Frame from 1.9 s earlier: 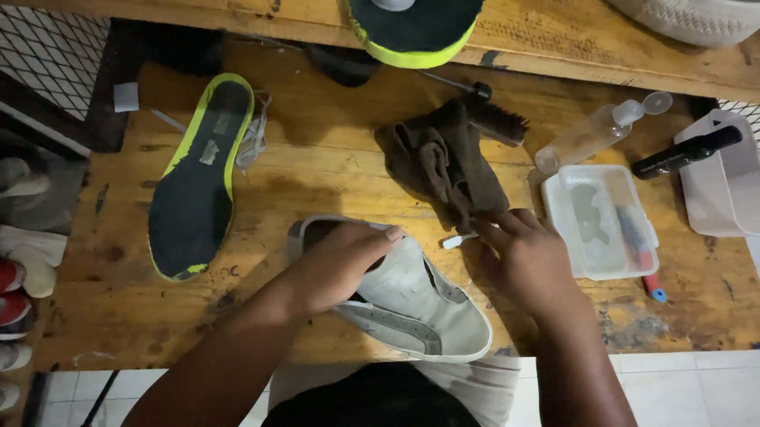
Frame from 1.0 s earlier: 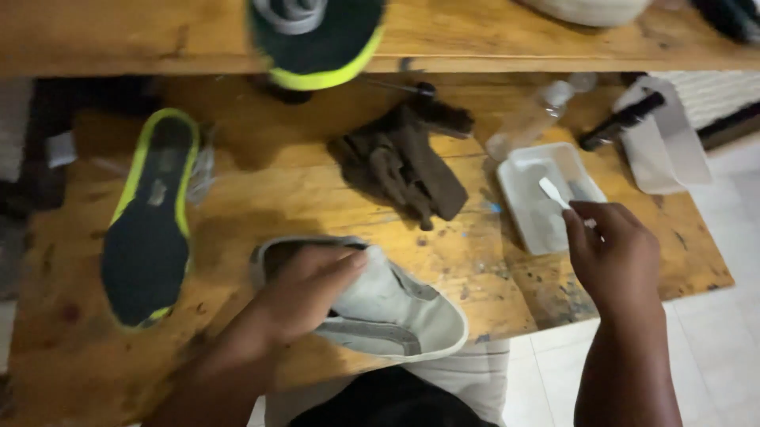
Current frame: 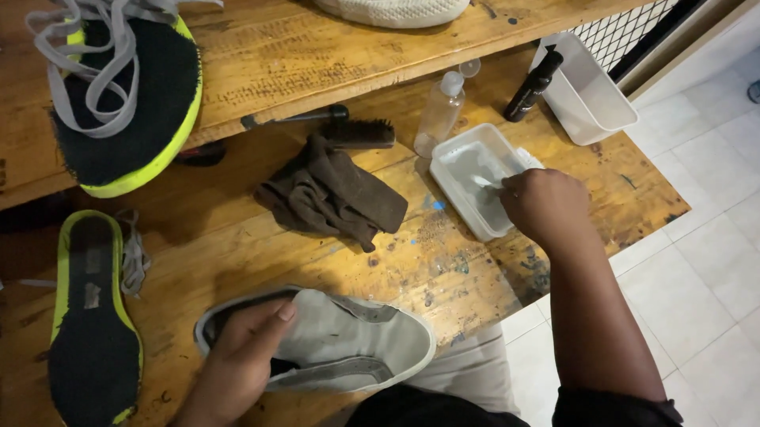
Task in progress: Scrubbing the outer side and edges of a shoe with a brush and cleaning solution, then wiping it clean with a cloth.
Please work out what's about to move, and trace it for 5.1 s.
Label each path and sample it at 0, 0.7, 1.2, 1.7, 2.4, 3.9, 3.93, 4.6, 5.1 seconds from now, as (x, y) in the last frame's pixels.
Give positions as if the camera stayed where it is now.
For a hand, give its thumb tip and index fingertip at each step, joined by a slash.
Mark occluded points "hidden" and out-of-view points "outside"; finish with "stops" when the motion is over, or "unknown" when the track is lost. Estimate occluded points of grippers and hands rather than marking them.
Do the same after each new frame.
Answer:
white toothbrush: (496, 186) (495, 163) (351, 275) (331, 289) (323, 311) (330, 290) (332, 284) (321, 324) (318, 328)
left hand: (290, 304)/(271, 340) (285, 301)/(266, 336) (327, 334)/(296, 356) (328, 337)/(317, 345) (332, 331)/(316, 342) (328, 337)/(328, 339) (329, 335)/(327, 340) (329, 333)/(334, 332) (328, 321)/(337, 320)
right hand: (505, 192)/(503, 187) (499, 170)/(499, 158) (338, 251)/(383, 255) (328, 250)/(358, 265) (319, 278)/(339, 284) (323, 257)/(350, 267) (324, 254)/(352, 265) (309, 281)/(336, 293) (305, 283)/(339, 290)

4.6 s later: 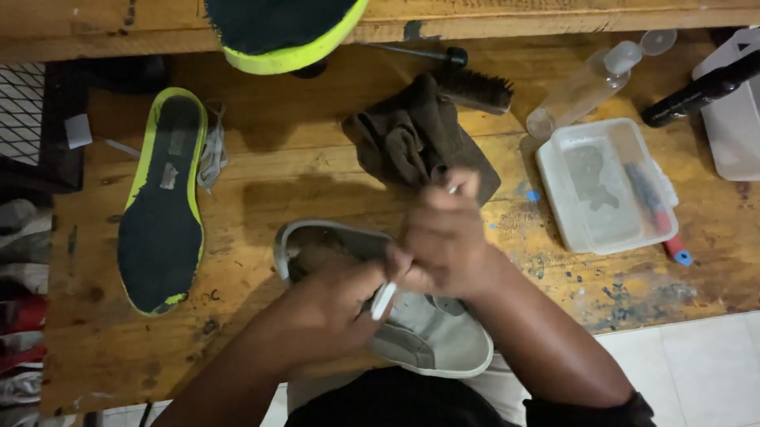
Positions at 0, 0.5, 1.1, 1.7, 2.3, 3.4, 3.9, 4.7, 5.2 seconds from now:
white toothbrush: (391, 288) (389, 291) (406, 256) (445, 236) (414, 255) (408, 266) stops
left hand: (394, 299)/(396, 298) (399, 287)/(401, 287) (391, 298)/(382, 299) (406, 297)/(396, 298) (397, 285)/(376, 300) (398, 288)/(379, 310) (395, 288)/(373, 306) (387, 297)/(391, 308) (396, 291)/(381, 309)
right hand: (394, 240)/(415, 261) (391, 241)/(420, 259) (418, 208)/(443, 231) (448, 191)/(478, 220) (433, 215)/(456, 232) (438, 226)/(444, 238) (430, 217)/(441, 229) (424, 229)/(438, 249) (427, 223)/(440, 231)

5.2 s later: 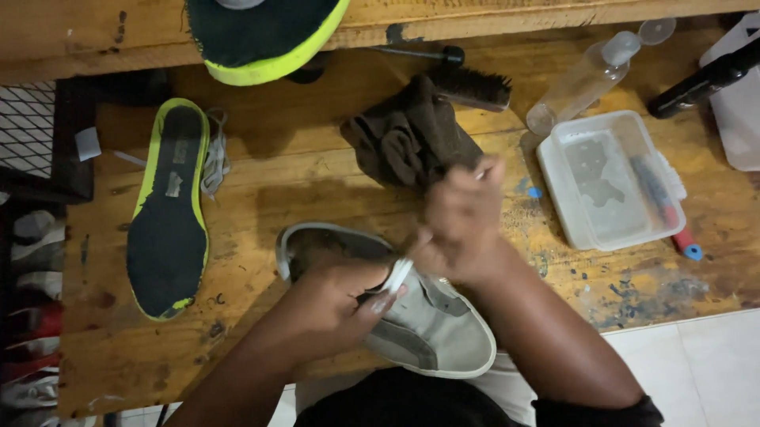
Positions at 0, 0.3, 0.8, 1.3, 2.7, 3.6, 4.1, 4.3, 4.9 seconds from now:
white toothbrush: (406, 263) (395, 278) (394, 270) (399, 260) (385, 278) (412, 247) (412, 246) (404, 256) (412, 247)
left hand: (392, 290)/(378, 308) (380, 297)/(373, 308) (399, 290)/(385, 297) (397, 289)/(410, 267) (391, 289)/(400, 284) (399, 288)/(415, 262) (400, 285)/(404, 283) (399, 288)/(417, 227) (400, 287)/(405, 282)
right hand: (423, 221)/(437, 229) (419, 236)/(432, 260) (417, 229)/(431, 250) (428, 220)/(440, 241) (396, 242)/(408, 260) (430, 197)/(450, 222) (429, 195)/(450, 217) (427, 214)/(445, 240) (432, 199)/(449, 218)

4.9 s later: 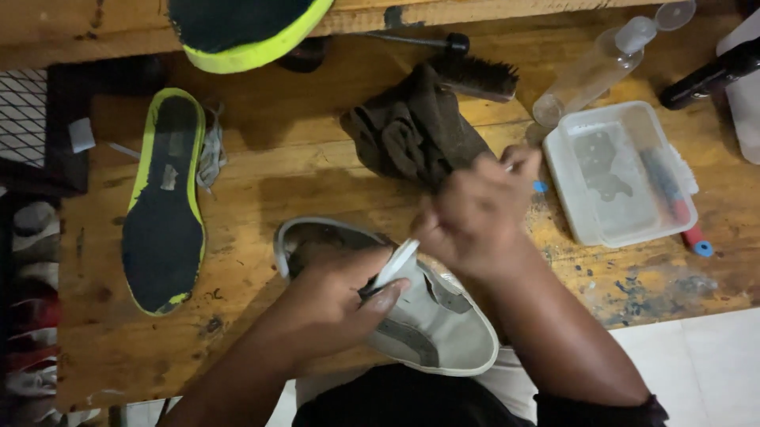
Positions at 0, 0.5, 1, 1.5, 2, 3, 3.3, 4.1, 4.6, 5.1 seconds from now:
white toothbrush: (412, 246) (419, 230) (414, 267) (395, 280) (394, 287) (407, 268) (398, 281) (393, 284) stops
left hand: (400, 286)/(405, 281) (398, 287)/(395, 287) (393, 289)/(376, 302) (391, 292)/(390, 301) (386, 292)/(399, 295) (393, 294)/(414, 286) (387, 298)/(388, 301) (393, 295)/(399, 292) (399, 295)/(388, 298) (397, 294)/(394, 296)
right hand: (433, 196)/(450, 216) (450, 185)/(473, 217) (422, 220)/(447, 234) (412, 237)/(433, 251) (408, 253)/(426, 260) (439, 228)/(445, 245) (413, 241)/(425, 256) (409, 237)/(426, 258) (407, 247)/(431, 259) (410, 241)/(422, 259)

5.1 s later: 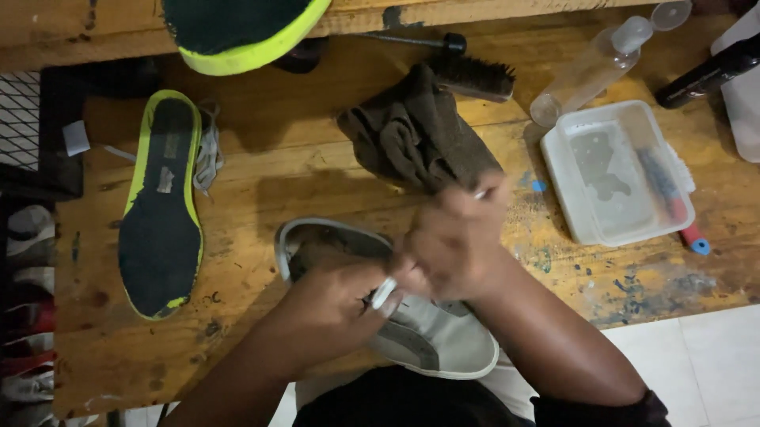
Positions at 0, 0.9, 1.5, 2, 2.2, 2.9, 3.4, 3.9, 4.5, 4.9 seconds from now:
grey sneaker: (394, 305) (393, 314) (375, 300) (367, 299) (368, 301) (367, 308) (374, 305) (373, 300) (367, 303) (373, 304)
white toothbrush: (391, 285) (486, 164) (479, 175) (412, 302) (417, 299) (406, 323) (439, 258) (421, 313) (411, 313) (484, 272)
dark brown cloth: (414, 133) (414, 133) (402, 159) (339, 200) (345, 204) (356, 203) (355, 180) (356, 200) (353, 204) (375, 198)
left hand: (397, 297)/(395, 298) (396, 281)/(386, 280) (383, 254)/(373, 262) (381, 272)/(344, 283) (381, 273)/(339, 288) (388, 287)/(373, 294) (384, 277)/(376, 275) (375, 279)/(373, 275) (380, 271)/(372, 280) (381, 271)/(373, 283)
right hand: (410, 243)/(422, 261) (515, 159)/(487, 163) (448, 176)/(443, 167) (379, 285)/(370, 265) (390, 280)/(382, 267) (386, 305)/(365, 284) (426, 240)/(418, 216) (397, 290)/(377, 263) (398, 295)/(369, 267) (448, 241)/(416, 220)

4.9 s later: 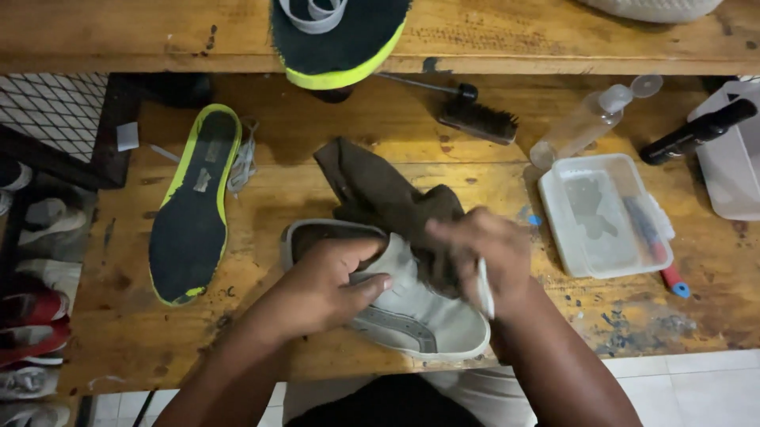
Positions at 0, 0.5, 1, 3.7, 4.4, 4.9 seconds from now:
white toothbrush: (483, 279) (471, 243) (445, 262) (459, 229) (454, 233) (459, 230)
dark brown cloth: (394, 208) (381, 196) (381, 195) (405, 178) stops
left hand: (394, 271)/(385, 281) (386, 272)/(382, 284) (385, 275)/(391, 280) outside (364, 273)/(362, 246) (356, 260)/(354, 243)
right hand: (455, 249)/(427, 230) (453, 233)/(435, 219) (433, 251)/(431, 245) (446, 209)/(445, 184) (449, 216)/(444, 186) (444, 207)/(447, 179)

